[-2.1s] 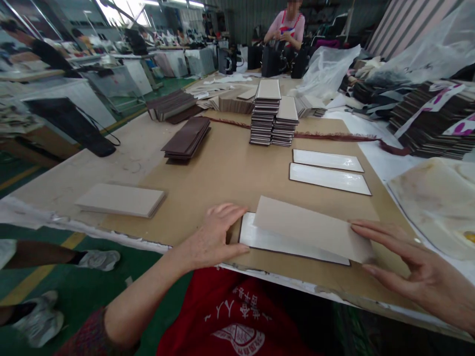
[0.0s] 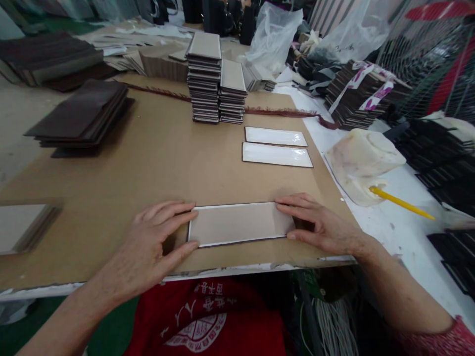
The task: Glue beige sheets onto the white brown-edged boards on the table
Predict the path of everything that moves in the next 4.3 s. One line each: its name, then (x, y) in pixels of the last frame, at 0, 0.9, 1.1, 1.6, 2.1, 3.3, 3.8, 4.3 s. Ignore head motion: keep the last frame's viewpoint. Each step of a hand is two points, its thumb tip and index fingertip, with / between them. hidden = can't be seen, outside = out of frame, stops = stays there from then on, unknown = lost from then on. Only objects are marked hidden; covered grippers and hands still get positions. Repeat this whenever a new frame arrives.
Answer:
beige sheet: (241, 222) (240, 223) (240, 223) (238, 224) (243, 223) (291, 51) (233, 60) (233, 70)
white brown-edged board: (241, 224) (240, 225) (240, 225) (238, 225) (244, 225) (291, 43) (231, 56) hidden
left hand: (195, 244)/(199, 217) (194, 242)/(198, 216) (194, 242)/(198, 215) (203, 249)/(213, 219) (212, 267)/(211, 223) (184, 250)/(163, 199) unknown
right hand: (290, 233)/(275, 209) (290, 234)/(275, 210) (291, 234)/(276, 210) (272, 247)/(263, 215) (295, 241)/(286, 215) (337, 85)/(331, 67) (235, 81)/(238, 83) (303, 112)/(299, 106)

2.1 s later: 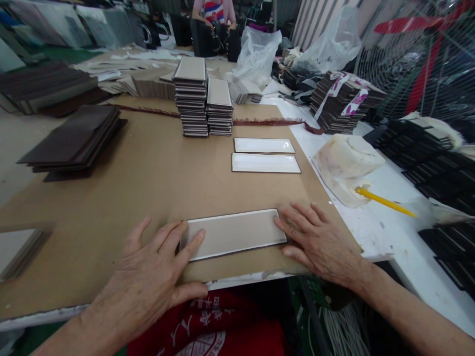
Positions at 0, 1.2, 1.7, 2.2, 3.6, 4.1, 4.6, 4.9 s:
beige sheet: (233, 233) (264, 76) (219, 82) (218, 90) stops
white brown-edged board: (233, 235) (266, 81) (219, 84) hidden hidden hidden hidden hidden
beige sheet: (13, 249) (13, 249) (13, 249) (13, 249) (13, 249) outside (122, 227) (188, 224)
left hand: (203, 281)/(201, 236) (173, 265)/(149, 216) unknown
right hand: (285, 248)/(275, 222) (303, 102)/(298, 86) (220, 99)/(224, 100) (283, 123)/(281, 117) unknown

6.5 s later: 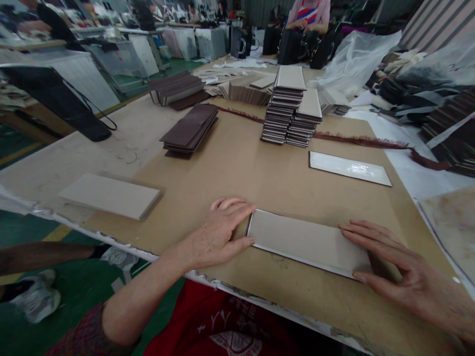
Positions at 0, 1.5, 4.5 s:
beige sheet: (308, 242) (299, 240) (314, 101)
left hand: (254, 241)/(258, 208) (253, 241)/(259, 218) (242, 238)/(257, 212)
right hand: (355, 268)/(344, 233) (357, 278)/(341, 240) (335, 132)/(332, 115)

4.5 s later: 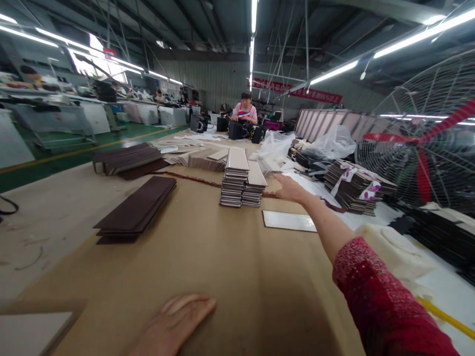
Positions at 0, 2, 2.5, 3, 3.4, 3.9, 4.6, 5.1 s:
beige sheet: (30, 333) (9, 318) (209, 329) (281, 302) (274, 325) (271, 325) (267, 327) (258, 329)
white brown-edged board: (291, 222) (291, 222) (291, 222) (291, 222) (291, 222) (273, 318) (269, 321) (253, 326)
left hand: (202, 355)/(218, 305) outside/(35, 293) outside/(233, 297) outside/(211, 296) outside/(210, 297) outside/(213, 305) outside/(215, 311) outside/(214, 316)

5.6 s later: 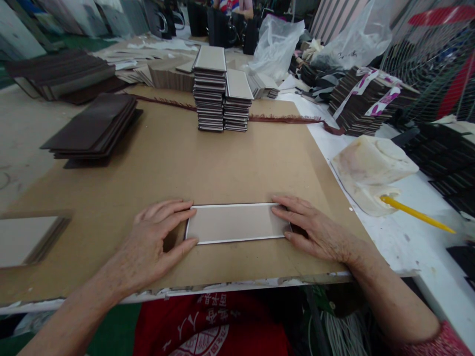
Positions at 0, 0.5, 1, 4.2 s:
beige sheet: (237, 222) (235, 222) (242, 227) (237, 69)
white brown-edged board: (237, 223) (235, 224) (243, 233) hidden
left hand: (194, 239)/(196, 214) (197, 240)/(206, 223) (197, 242)/(206, 223) (96, 115)/(93, 117)
right hand: (290, 234)/(271, 211) (279, 235)/(269, 218) (289, 233)/(274, 208) (225, 206)/(214, 199)

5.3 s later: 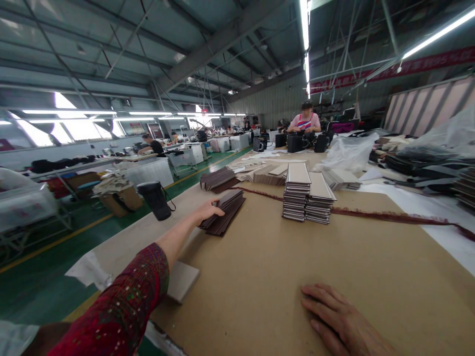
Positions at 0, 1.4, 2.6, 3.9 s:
bunch of brown-backed white boards: (224, 207) (302, 295) (300, 288) (286, 280)
white brown-edged board: hidden (360, 275) (391, 260) (391, 260)
white brown-edged board: hidden (307, 295) (308, 292) (405, 299)
left hand: (223, 204)/(222, 203) (312, 315)/(323, 297) (309, 299)/(308, 292) (282, 260)/(298, 267)
right hand: (313, 320)/(298, 301) (385, 262)/(385, 265) (328, 259)/(320, 250) (388, 308)/(372, 286)

